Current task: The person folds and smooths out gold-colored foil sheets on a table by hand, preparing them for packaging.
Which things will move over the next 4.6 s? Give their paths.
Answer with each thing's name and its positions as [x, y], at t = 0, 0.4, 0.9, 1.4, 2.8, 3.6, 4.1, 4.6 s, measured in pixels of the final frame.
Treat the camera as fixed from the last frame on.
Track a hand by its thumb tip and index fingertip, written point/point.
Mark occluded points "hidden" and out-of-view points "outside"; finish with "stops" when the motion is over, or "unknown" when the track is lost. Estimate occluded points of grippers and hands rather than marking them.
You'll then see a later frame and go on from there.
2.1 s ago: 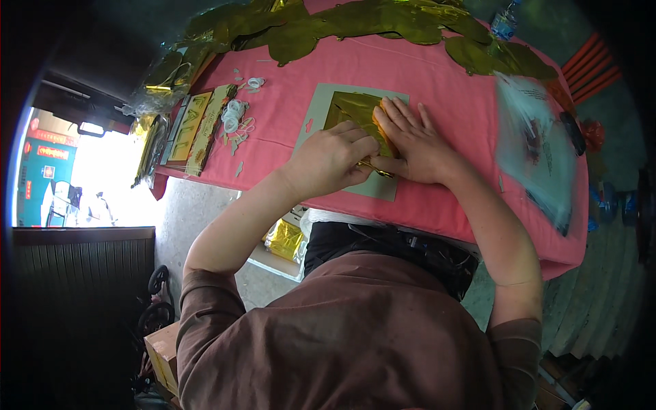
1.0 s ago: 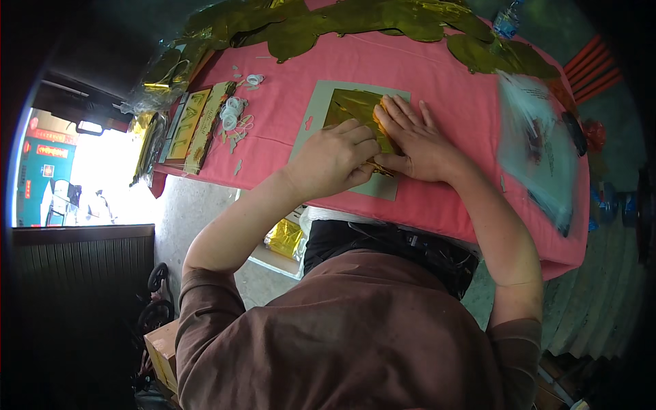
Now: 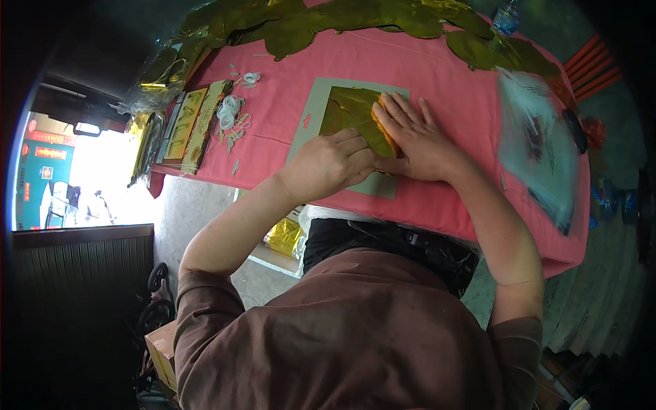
left hand: [365, 168]/[368, 159] [362, 171]/[367, 165] [364, 170]/[369, 160] [362, 175]/[370, 169] [356, 155]/[357, 146] [358, 164]/[361, 155] [362, 172]/[369, 161] [368, 163]/[366, 158]

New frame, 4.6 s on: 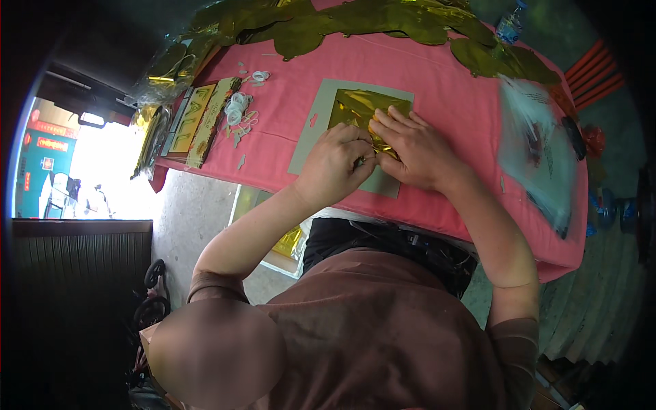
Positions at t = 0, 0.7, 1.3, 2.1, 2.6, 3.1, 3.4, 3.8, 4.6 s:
folded gold foil sheet: [366, 123] [366, 124] [366, 128] [367, 134] [364, 136] [381, 148] [408, 138] [409, 141] [407, 144]
grey cardboard backing card: [355, 134] [355, 134] [355, 134] [355, 137] [354, 141] [376, 156] [404, 149] stops
left hand: [372, 162]/[370, 158] [369, 166]/[374, 160] [329, 163]/[331, 156] [356, 124]/[356, 85] [362, 100]/[356, 88] [377, 105]/[364, 101] [410, 98]/[405, 94] [408, 101]/[413, 97] [410, 104]/[407, 101]
right hand: [382, 155]/[376, 123] [384, 153]/[380, 121] [389, 169]/[387, 121] unknown

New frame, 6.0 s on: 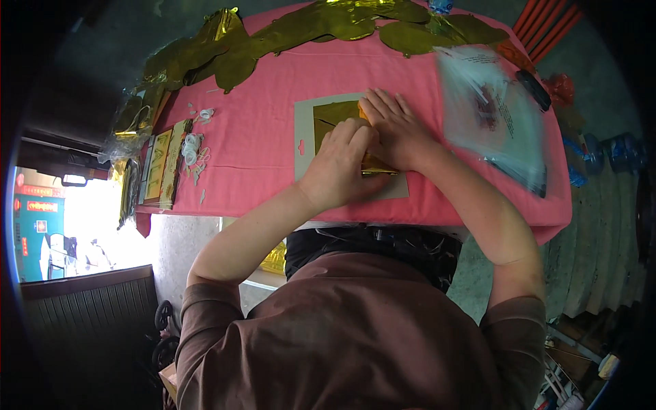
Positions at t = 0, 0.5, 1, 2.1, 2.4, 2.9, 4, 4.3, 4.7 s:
folded gold foil sheet: [348, 131] [349, 134] [349, 135] [349, 135] [349, 135] [349, 135] [350, 133] [337, 124] [351, 151]
left hand: [377, 176]/[375, 146] [384, 176]/[384, 169] [372, 190]/[385, 181] [387, 177]/[384, 172] [381, 184]/[388, 177] [372, 198]/[386, 184] [426, 124]/[425, 109] [450, 106]/[427, 97] [444, 92]/[426, 88]

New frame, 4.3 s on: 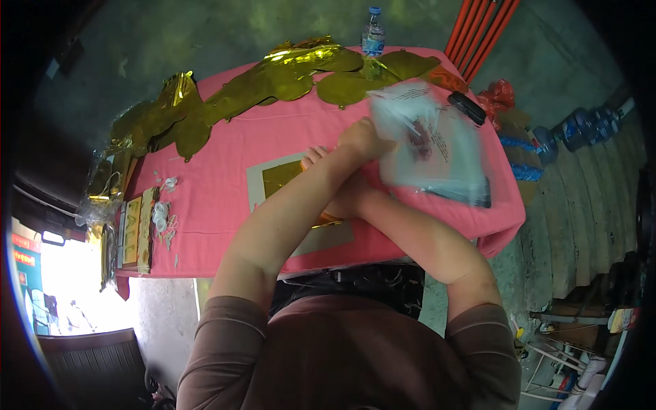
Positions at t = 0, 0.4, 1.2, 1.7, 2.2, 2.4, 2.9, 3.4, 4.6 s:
folded gold foil sheet: [287, 182] [304, 205] [304, 205] [298, 204] [304, 204] [304, 206] [289, 186] [289, 187] [300, 207]
clear plastic bag with printed warning: [425, 140] [422, 140] [422, 143] [395, 144] [403, 144] [404, 143] [400, 135] [402, 135] [434, 146]
left hand: [389, 146]/[368, 141] [381, 135]/[365, 134] [368, 134]/[362, 135] [346, 125]/[333, 128] [363, 139]/[353, 122] [367, 134]/[361, 126] [409, 177]/[411, 167] [417, 175]/[410, 176] [391, 102]/[387, 97]

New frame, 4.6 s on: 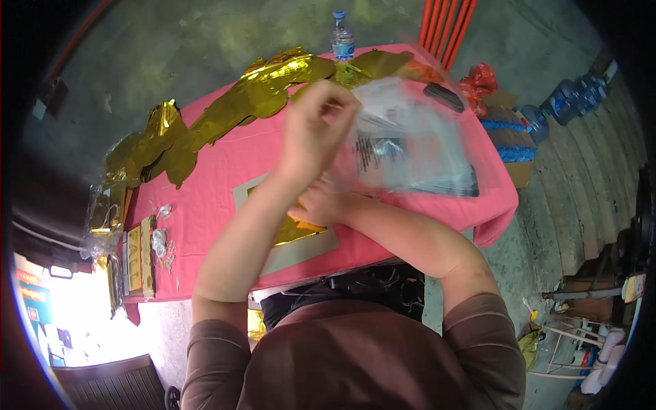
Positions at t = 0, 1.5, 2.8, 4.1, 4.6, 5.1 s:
folded gold foil sheet: [289, 220] hidden hidden hidden [275, 206] [275, 208]
grey cardboard backing card: [284, 223] [284, 223] [284, 223] hidden [271, 215] [271, 215]
clear plastic bag with printed warning: [405, 143] [197, 229] [194, 222] [196, 221] [197, 218] [201, 225]
left hand: [356, 106]/[350, 102] [246, 215]/[248, 222] [243, 187]/[236, 178] [226, 196]/[221, 198] [229, 188]/[223, 193] [232, 210]/[230, 212]

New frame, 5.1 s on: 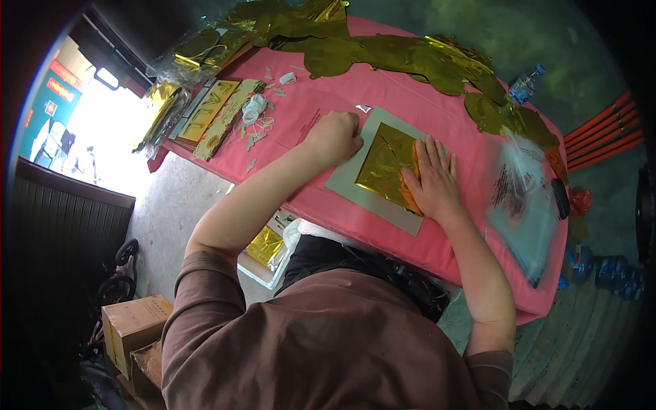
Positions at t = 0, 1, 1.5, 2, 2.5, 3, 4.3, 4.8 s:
left hand: [354, 139]/[349, 138] [365, 116]/[357, 115] [368, 113]/[356, 112] [374, 111]/[362, 109] [373, 116]/[360, 115] [374, 117]/[382, 107] [358, 129]/[344, 109] [359, 130]/[345, 115]

